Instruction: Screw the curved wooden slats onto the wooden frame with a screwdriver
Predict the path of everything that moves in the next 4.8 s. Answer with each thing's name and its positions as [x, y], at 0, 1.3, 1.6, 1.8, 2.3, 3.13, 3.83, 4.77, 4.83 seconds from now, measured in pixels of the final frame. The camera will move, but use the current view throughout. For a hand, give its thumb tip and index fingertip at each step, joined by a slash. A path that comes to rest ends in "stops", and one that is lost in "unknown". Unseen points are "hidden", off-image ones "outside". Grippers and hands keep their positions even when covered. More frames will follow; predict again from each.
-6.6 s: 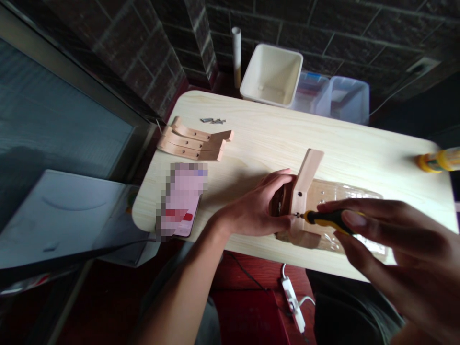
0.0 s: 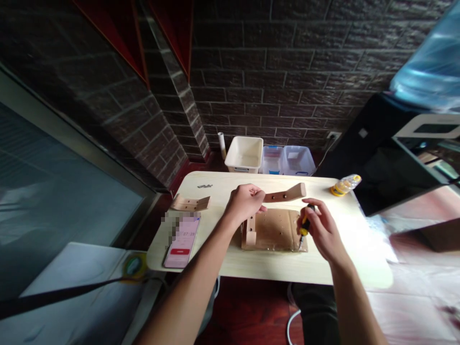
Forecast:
yellow and black screwdriver: hidden [311, 212] hidden hidden hidden [314, 233] [308, 220] stops
curved wooden slat: [250, 228] [251, 223] [252, 222] [252, 222] [253, 221] [252, 222] [251, 223] [266, 254] [262, 253]
curved wooden slat: [280, 196] [309, 198] [281, 219] [269, 225] [270, 229] [270, 229] [274, 219] [268, 205] [273, 202]
left hand: [266, 193]/[263, 192] [252, 218]/[252, 210] [253, 213]/[253, 209] [253, 213]/[253, 209] [254, 213]/[254, 210] [253, 214]/[252, 212] [253, 212]/[252, 214] [254, 223]/[251, 209] [255, 223]/[252, 210]

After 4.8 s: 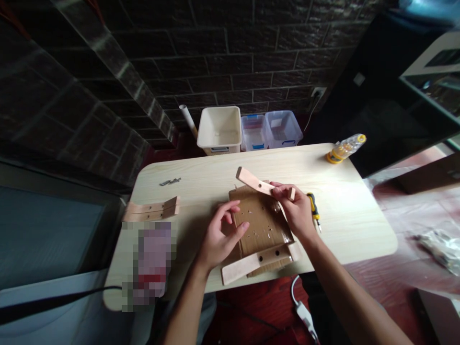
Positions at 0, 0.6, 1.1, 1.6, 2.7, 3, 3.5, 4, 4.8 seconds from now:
taped cardboard box: [263, 230] [259, 218] stops
curved wooden slat: [263, 187] [253, 211] [250, 225] [253, 229] [254, 230] [254, 237] [266, 212] [263, 213] [258, 222]
left hand: [245, 222]/[238, 204] [245, 217]/[240, 205] [242, 233]/[237, 220] [241, 240]/[238, 223] [214, 210]/[234, 228] [214, 216]/[232, 234] [207, 215]/[228, 208] [213, 215]/[226, 206] [221, 222]/[224, 212]
right hand: [272, 191]/[271, 184] [270, 218]/[268, 208] [279, 233]/[275, 219] [285, 233]/[281, 226] [285, 225]/[284, 224] [286, 231]/[285, 229] [296, 213]/[295, 202] [297, 211]/[291, 202] [295, 218]/[286, 215]

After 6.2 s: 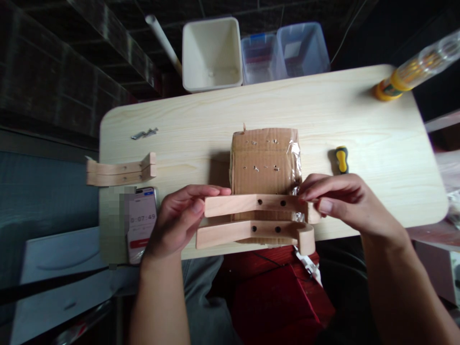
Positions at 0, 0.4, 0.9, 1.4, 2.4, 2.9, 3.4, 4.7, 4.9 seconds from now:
curved wooden slat: [260, 202] [259, 203] [257, 203] [254, 204] [253, 205] [252, 205] [263, 170] [251, 204] [252, 205]
left hand: [208, 198]/[218, 195] [207, 200]/[217, 194] [205, 200]/[213, 198] [199, 203]/[210, 200] [199, 201]/[212, 199] [195, 200]/[208, 199] [185, 192]/[208, 167] [201, 202]/[213, 201] [202, 201]/[213, 200]
right hand: [312, 208]/[302, 203] [311, 209]/[303, 202] [308, 209]/[302, 200] [304, 209]/[301, 196] [303, 209]/[298, 199] [307, 204]/[302, 193] [320, 167]/[310, 165] [307, 206]/[300, 202] [307, 205]/[299, 199]

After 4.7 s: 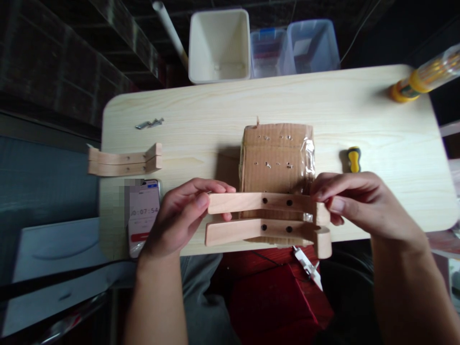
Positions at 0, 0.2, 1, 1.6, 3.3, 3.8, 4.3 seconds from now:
left hand: [213, 197]/[224, 196] [214, 195]/[224, 195] [212, 196]/[224, 195] [211, 197]/[224, 197] [205, 195]/[222, 192] [213, 197]/[224, 194] [204, 196]/[224, 186]

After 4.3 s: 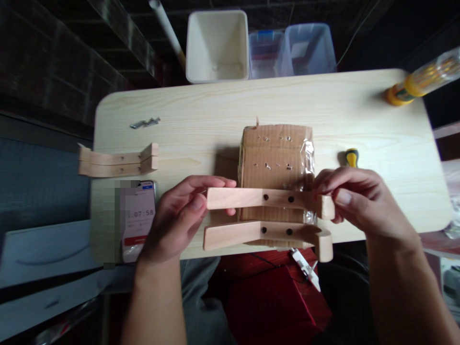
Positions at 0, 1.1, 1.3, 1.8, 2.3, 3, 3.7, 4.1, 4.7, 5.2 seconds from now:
curved wooden slat: [267, 197] [266, 201] [266, 202] [265, 202] [265, 203] [265, 204] [265, 203] [265, 204] [266, 182] [266, 187]
left hand: [203, 198]/[223, 188] [212, 197]/[226, 191] [214, 197]/[226, 196] [212, 198]/[226, 197] [210, 198]/[225, 197] [209, 200]/[225, 198] [204, 198]/[223, 192] [207, 201]/[224, 193] [214, 192]/[224, 169] [212, 193]/[226, 176]
right hand: [330, 197]/[324, 193] [325, 209]/[318, 201] [325, 212]/[318, 202] [324, 214]/[318, 204] [324, 215]/[317, 205] [325, 213]/[317, 204] [324, 213]/[316, 201] [324, 212]/[317, 201] [320, 202]/[316, 182] [322, 193]/[313, 180]

